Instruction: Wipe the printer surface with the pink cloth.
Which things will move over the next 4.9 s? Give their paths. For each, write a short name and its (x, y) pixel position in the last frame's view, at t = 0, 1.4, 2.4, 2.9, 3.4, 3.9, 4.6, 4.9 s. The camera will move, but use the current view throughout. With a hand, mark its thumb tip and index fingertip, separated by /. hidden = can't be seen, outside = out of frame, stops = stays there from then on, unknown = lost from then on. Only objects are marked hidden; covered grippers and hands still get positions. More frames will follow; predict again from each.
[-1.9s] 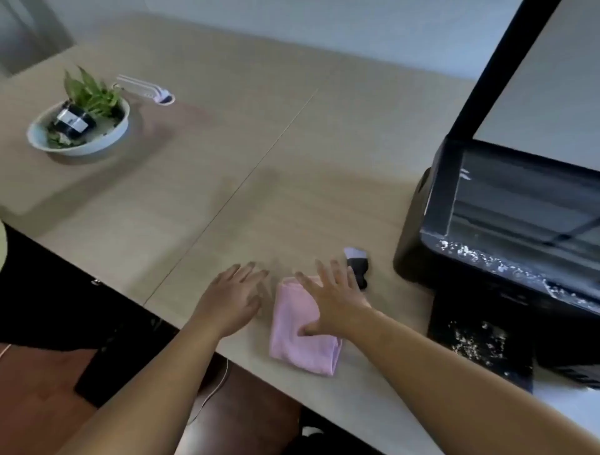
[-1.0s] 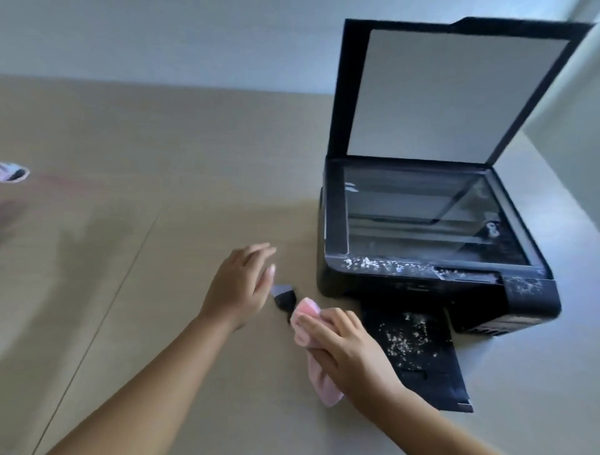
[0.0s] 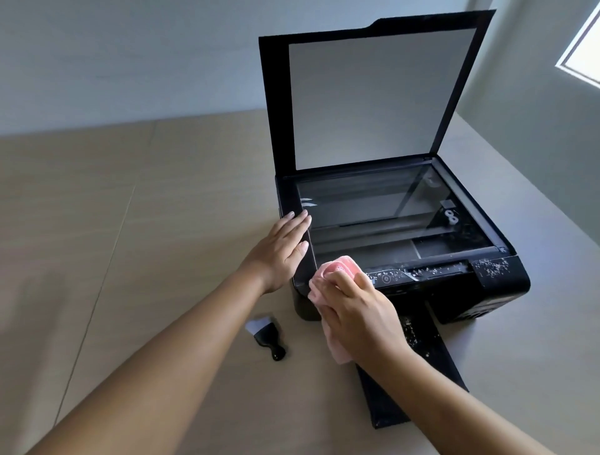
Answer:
pink cloth: (332, 293) (358, 294) (378, 293) (400, 293) (391, 296) (383, 308) (388, 297) (381, 297)
left hand: (303, 241)/(307, 216) (321, 225)/(311, 195) (320, 224)/(310, 196) (317, 222)/(313, 201) stops
right hand: (318, 297)/(316, 283) (341, 295)/(340, 281) (366, 295)/(362, 274) (386, 290)/(379, 271) (383, 298)/(376, 278) (376, 309)/(366, 285) (377, 297)/(369, 278) (370, 293)/(362, 274)

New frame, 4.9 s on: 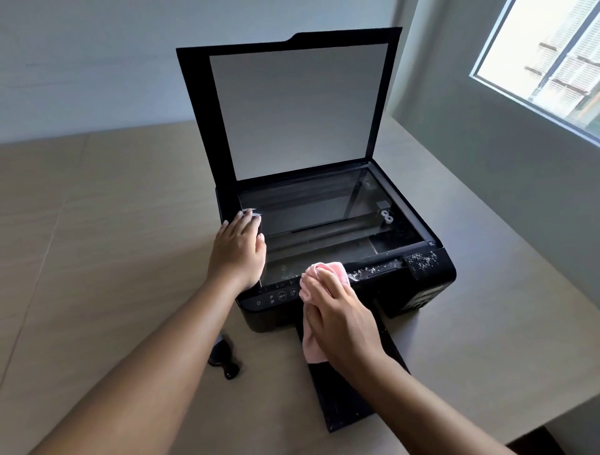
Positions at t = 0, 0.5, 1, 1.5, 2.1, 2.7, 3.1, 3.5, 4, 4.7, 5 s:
pink cloth: (319, 302) (296, 302) (302, 312) (330, 305) (366, 302) (358, 309) (353, 309) (375, 301) (368, 303) (367, 291) (368, 290)
left hand: (257, 232)/(255, 212) (252, 229)/(252, 211) (251, 231)/(253, 211) (252, 231)/(252, 212) (263, 232)/(257, 209) (303, 256)/(286, 233) (302, 258)/(286, 235) (302, 259)/(286, 236) (332, 291)/(304, 234) (327, 298)/(301, 230) (327, 298)/(301, 231)
right hand: (310, 299)/(303, 280) (281, 295)/(276, 284) (290, 290)/(284, 274) (323, 305)/(311, 280) (359, 302)/(343, 278) (349, 285)/(348, 273) (347, 291)/(346, 280) (373, 275)/(371, 268) (365, 285)/(361, 272) (365, 276)/(357, 263) (366, 275)/(359, 263)

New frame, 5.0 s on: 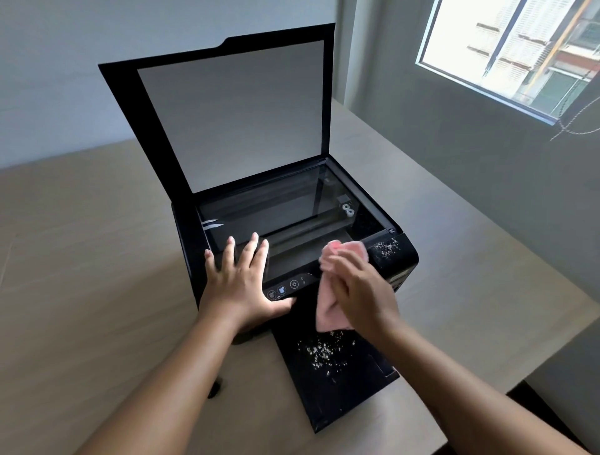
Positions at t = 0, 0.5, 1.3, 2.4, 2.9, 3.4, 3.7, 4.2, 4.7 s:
pink cloth: (335, 286) (323, 296) (343, 287) (340, 296) (332, 297) (347, 292) (336, 289) (327, 281) (375, 266)
right hand: (331, 272)/(324, 260) (322, 285)/(317, 269) (343, 285)/(334, 264) (330, 293)/(327, 278) (331, 290)/(321, 271) (349, 278)/(343, 260) (334, 282)/(327, 264) (325, 283)/(317, 263) (369, 266)/(363, 258)

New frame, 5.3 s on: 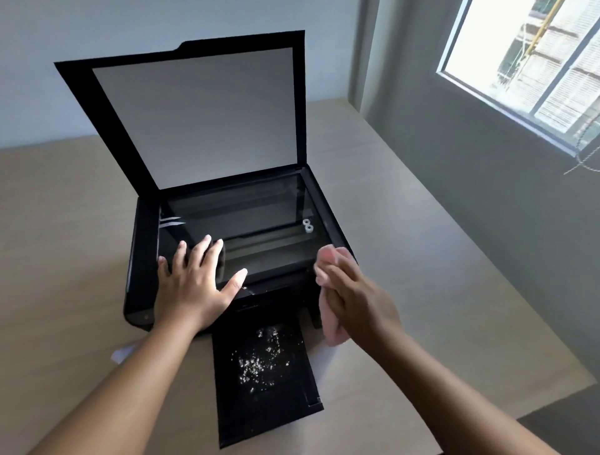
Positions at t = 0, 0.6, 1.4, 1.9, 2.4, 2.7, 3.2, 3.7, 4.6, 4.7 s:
pink cloth: (331, 289) (328, 290) (342, 289) (334, 288) (311, 289) (294, 285) (311, 288) (326, 284) (327, 292) (322, 287)
right hand: (327, 290)/(313, 271) (319, 290)/(316, 273) (344, 273)/(345, 255) (330, 275)/(332, 258) (306, 290)/(305, 277) (284, 285)/(284, 272) (309, 280)/(310, 267) (323, 286)/(322, 266) (320, 293)/(320, 269) (316, 290)/(315, 268)

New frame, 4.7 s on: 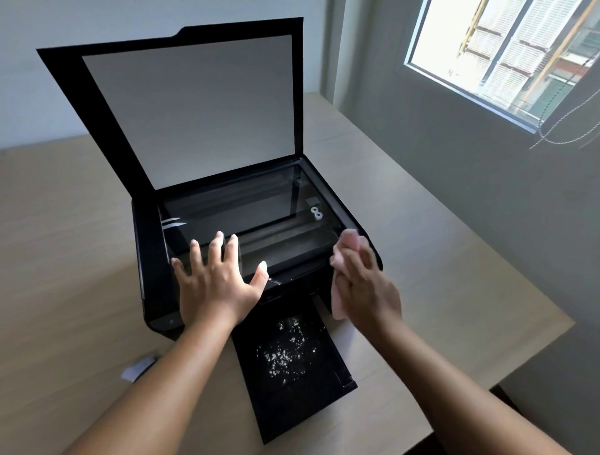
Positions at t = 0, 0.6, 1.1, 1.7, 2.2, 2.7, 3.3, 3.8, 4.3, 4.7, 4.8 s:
pink cloth: (344, 269) (331, 266) (362, 261) (335, 275) (302, 314) (362, 350) (308, 317) (269, 306) (289, 296) (272, 305) (282, 301)
left hand: (264, 265)/(231, 237) (264, 265)/(231, 237) (263, 264)/(230, 238) (263, 267)/(233, 238) (241, 288)/(228, 247) stops
right hand: (339, 273)/(334, 252) (331, 279)/(323, 256) (361, 260)/(358, 235) (334, 282)/(323, 258) (302, 317)/(294, 291) (355, 329)/(356, 319) (331, 289)/(333, 288) (296, 286)/(298, 286) (275, 310)/(308, 283) (257, 316)/(288, 287) (269, 304)/(304, 285)

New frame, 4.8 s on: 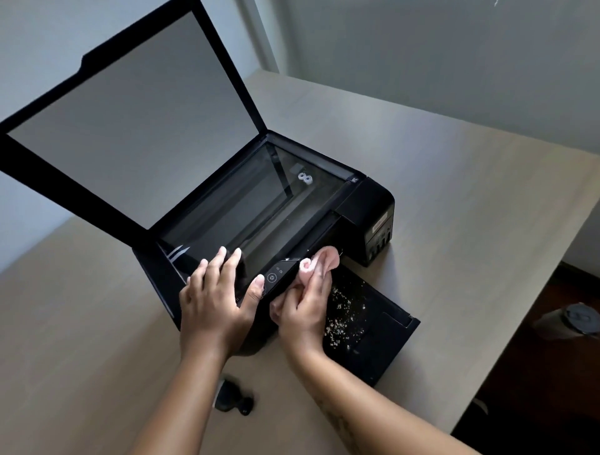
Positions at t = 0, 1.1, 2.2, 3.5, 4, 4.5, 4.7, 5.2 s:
pink cloth: (309, 275) (299, 274) (301, 282) (326, 267) (325, 268) (350, 238) (359, 249) (362, 254)
left hand: (258, 279)/(238, 250) (256, 279)/(238, 250) (246, 284)/(236, 250) (248, 281)/(236, 250) (249, 281)/(236, 251) (251, 280)/(235, 252) stops
right hand: (298, 284)/(323, 251) (277, 295)/(297, 260) (283, 290)/(306, 264) (345, 247)/(344, 245) (349, 251)/(348, 244) (367, 250)/(353, 253) (371, 257)/(356, 256) (384, 256)/(355, 257)

